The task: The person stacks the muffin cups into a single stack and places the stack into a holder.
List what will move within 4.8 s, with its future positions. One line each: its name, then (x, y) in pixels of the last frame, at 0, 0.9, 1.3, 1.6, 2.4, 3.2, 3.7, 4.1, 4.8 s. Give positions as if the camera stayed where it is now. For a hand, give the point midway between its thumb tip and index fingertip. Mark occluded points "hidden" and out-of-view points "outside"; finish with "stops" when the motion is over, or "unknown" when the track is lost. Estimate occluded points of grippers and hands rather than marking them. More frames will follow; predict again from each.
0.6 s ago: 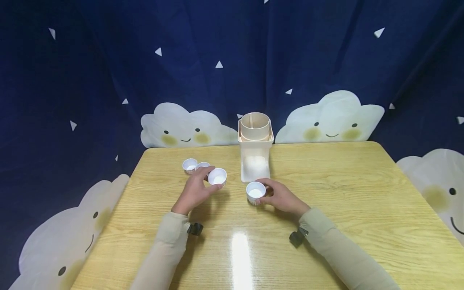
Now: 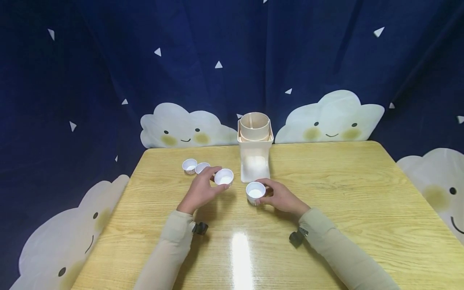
white paper muffin cup: (224, 177) (239, 176) (245, 177) (248, 178) (254, 183) (255, 187) stops
left hand: (227, 177) (242, 177) (248, 176) (250, 177) (257, 182) (258, 188) stops

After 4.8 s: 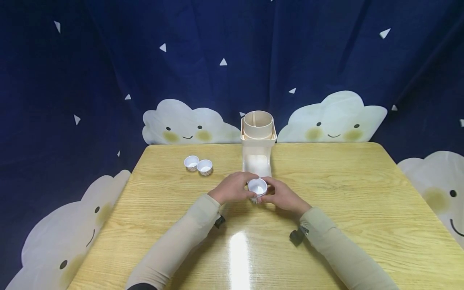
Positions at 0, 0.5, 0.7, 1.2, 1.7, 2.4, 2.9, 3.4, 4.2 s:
left hand: (260, 187) (260, 188) (260, 189) (259, 188) (258, 188) (241, 178) (218, 168) (195, 158) (192, 161)

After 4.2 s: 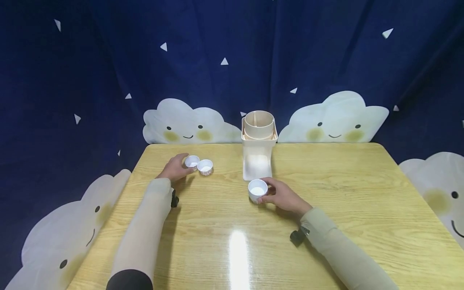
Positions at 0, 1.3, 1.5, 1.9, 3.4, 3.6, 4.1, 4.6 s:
white paper muffin cup: (192, 163) (189, 162) (190, 159) (194, 156) (255, 178) (257, 181) (259, 183) (259, 188)
left hand: (193, 161) (191, 160) (193, 158) (197, 155) (256, 178) stops

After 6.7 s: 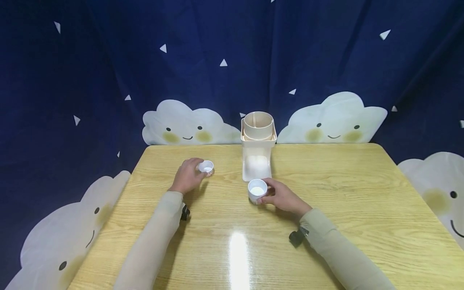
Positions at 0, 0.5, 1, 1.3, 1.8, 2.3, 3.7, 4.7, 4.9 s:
white paper muffin cup: (206, 168) (205, 168) (205, 168) (206, 168) (206, 168) (209, 167) (241, 171) (256, 184) (257, 185)
left hand: (208, 167) (206, 167) (208, 166) (208, 167) (210, 169) (213, 167) (244, 173) (259, 185) (259, 185)

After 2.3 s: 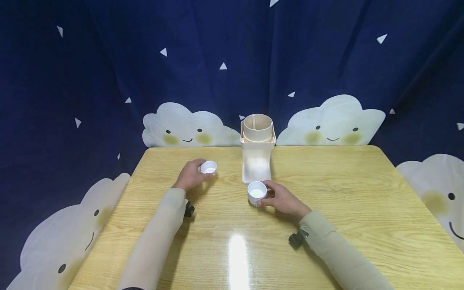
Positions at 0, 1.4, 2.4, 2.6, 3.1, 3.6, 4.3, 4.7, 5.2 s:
white paper muffin cup: (209, 168) (241, 173) (256, 185) (257, 186) (257, 189) (257, 191) (260, 192) stops
left hand: (213, 169) (244, 174) (258, 186) (258, 187) (258, 187) (248, 176) (252, 183) (254, 184) (253, 187)

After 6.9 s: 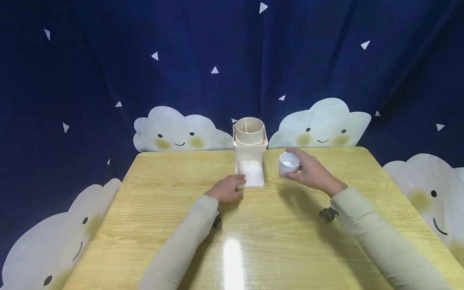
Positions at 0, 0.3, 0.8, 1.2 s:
white paper muffin cup: (289, 168) (293, 154) (290, 129) (277, 116)
white paper muffin cup: (289, 163) (294, 146) (292, 121) (278, 106)
right hand: (288, 162) (293, 147) (287, 123) (274, 108)

